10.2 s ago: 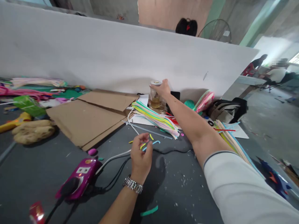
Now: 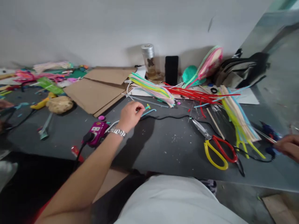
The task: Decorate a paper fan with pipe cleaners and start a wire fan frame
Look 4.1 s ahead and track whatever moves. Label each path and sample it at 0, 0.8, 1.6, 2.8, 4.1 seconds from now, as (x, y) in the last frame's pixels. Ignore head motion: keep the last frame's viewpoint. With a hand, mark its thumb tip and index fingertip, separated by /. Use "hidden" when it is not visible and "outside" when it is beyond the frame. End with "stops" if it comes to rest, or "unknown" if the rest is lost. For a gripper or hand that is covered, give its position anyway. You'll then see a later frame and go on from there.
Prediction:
thin metal wire: hidden (213, 141) (130, 147) (139, 135) (139, 132)
left hand: (142, 110)/(141, 112) (190, 123)/(188, 118) (125, 132)/(134, 118) (144, 135)/(142, 132) (146, 135)/(145, 132)

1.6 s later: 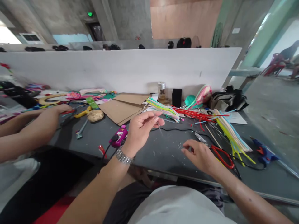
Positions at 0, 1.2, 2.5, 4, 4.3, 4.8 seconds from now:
thin metal wire: (160, 128) (160, 130) (160, 127) (166, 130) (164, 137) (162, 137)
left hand: (161, 118)/(162, 115) (163, 129)/(161, 130) (164, 129)/(162, 130) (167, 131)/(166, 132) (164, 130)/(163, 132) (163, 131)/(160, 130)
right hand: (183, 150)/(183, 150) (157, 123)/(160, 124) (159, 123)/(161, 120) (167, 107)/(171, 109) (248, 63)/(255, 69) (249, 136)/(253, 140)

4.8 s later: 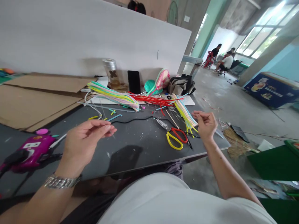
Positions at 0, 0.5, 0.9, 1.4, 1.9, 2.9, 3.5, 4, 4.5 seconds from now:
thin metal wire: (114, 134) (113, 133) (111, 135) (129, 129) (155, 143) (125, 133) (131, 138) (128, 139) (135, 142)
left hand: (113, 126)/(109, 125) (113, 126)/(109, 125) (111, 125)/(108, 124) (130, 124)/(126, 125) (160, 138)/(156, 140) (123, 137)/(121, 136) (127, 142)/(127, 143) (124, 140)/(124, 143) (129, 144)/(130, 146)
right hand: (197, 114)/(200, 117) (185, 118)/(184, 120) (190, 122)/(189, 123) (164, 119)/(164, 120) (166, 119)/(163, 118) (131, 123)/(137, 124) (137, 130)/(142, 134) (181, 144)/(180, 142) (183, 149)/(182, 147)

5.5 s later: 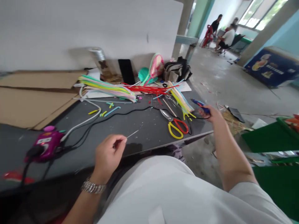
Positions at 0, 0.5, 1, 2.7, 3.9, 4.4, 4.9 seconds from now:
thin metal wire: (128, 137) (124, 140) (122, 142) (116, 142) (128, 135) (127, 131) (112, 145)
blue hot glue gun: hidden hidden (217, 40) hidden (176, 101) (182, 101) (189, 101)
thin wooden stick: (170, 107) (170, 107) (170, 107) (170, 107) (170, 107) (170, 107) (147, 137)
left hand: (123, 140)/(124, 141) (120, 143)/(121, 145) (118, 144)/(120, 146) (112, 144)/(114, 146) (124, 137)/(127, 137) (123, 132)/(125, 134) (133, 134)/(135, 136)

